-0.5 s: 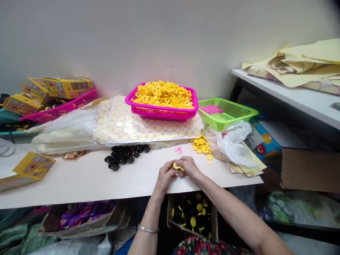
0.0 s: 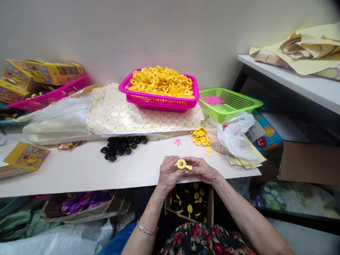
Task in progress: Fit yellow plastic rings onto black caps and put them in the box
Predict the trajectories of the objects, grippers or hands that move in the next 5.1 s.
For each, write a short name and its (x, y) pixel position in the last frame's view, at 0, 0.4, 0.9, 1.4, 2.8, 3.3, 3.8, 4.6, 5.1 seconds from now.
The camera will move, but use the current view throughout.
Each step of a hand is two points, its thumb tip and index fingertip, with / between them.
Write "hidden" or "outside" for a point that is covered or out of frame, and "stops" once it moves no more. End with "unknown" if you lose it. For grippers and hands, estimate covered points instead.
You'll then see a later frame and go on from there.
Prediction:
black cap with yellow ring: (182, 164) (195, 176) (194, 182) (194, 197) hidden hidden hidden hidden hidden
black cap: hidden hidden hidden hidden hidden (112, 162) (171, 158) stops
left hand: (186, 168)/(183, 163) (194, 179)/(196, 175) (194, 186)/(196, 179) (193, 196)/(197, 192) unknown
right hand: (191, 172)/(183, 160) (194, 187)/(186, 169) (193, 192)/(187, 176) (193, 203)/(183, 186) (186, 208)/(185, 202) (182, 144)/(181, 146) (181, 146)/(179, 147) (173, 157)/(172, 160) (202, 152)/(205, 153)

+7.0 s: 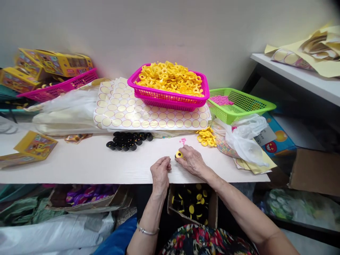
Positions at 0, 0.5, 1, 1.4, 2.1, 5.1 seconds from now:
left hand: (170, 158)/(169, 158) (177, 153)/(177, 154) (177, 153)/(178, 154) (177, 152)/(178, 154) (184, 164)/(181, 157) unknown

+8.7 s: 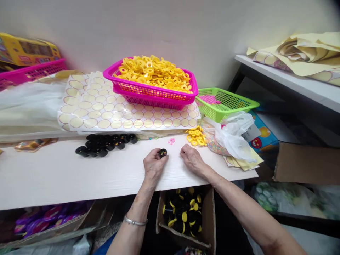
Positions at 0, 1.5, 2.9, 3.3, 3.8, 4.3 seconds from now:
left hand: (165, 156)/(161, 151) (167, 158)/(164, 152) (166, 158)/(167, 156) (168, 158)/(166, 155) (166, 160)/(163, 150) (180, 160)/(178, 156)
right hand: (181, 154)/(179, 156) (181, 154)/(180, 157) (165, 153)/(163, 156) (183, 145)/(182, 146) (192, 145)/(192, 148) (191, 148)/(195, 152)

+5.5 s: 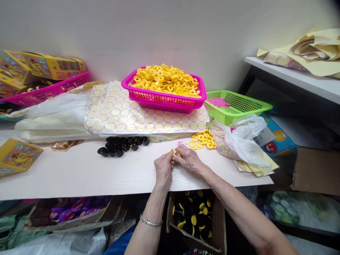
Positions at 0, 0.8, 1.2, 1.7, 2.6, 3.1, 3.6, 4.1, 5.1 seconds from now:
black cap: (176, 156) (179, 157) (176, 157) (188, 174) (234, 239) (210, 237) hidden hidden hidden
yellow plastic ring: (176, 153) (179, 155) (176, 155) (188, 171) (234, 234) (210, 232) hidden hidden hidden
left hand: (174, 151)/(175, 155) (178, 149)/(176, 155) (177, 148)/(174, 156) (196, 181)/(190, 169) (243, 252)/(239, 232) (203, 236)/(206, 218) (124, 155)/(119, 155) unknown
right hand: (174, 157)/(177, 158) (177, 147)/(177, 152) (175, 149)/(177, 152) (189, 165)/(188, 168) outside/(218, 228) outside/(196, 231) (186, 208)/(189, 202) (187, 153)/(184, 155) (184, 154)/(183, 157)

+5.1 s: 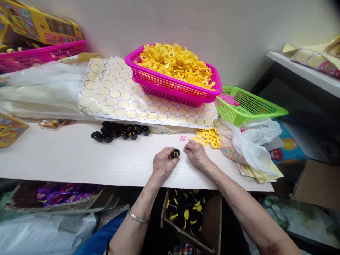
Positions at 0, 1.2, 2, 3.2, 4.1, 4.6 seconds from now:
yellow plastic ring: hidden (196, 141) (194, 147) (180, 152) stops
left hand: (176, 158)/(178, 152) (177, 158)/(178, 154) (173, 158)/(172, 151) (174, 150)/(172, 152) (178, 146)/(177, 149) (185, 160)/(182, 151)
right hand: (186, 149)/(185, 152) (198, 140)/(196, 140) (196, 145)/(194, 147) (176, 159)/(177, 155) (178, 143)/(176, 148) (181, 145)/(181, 150)

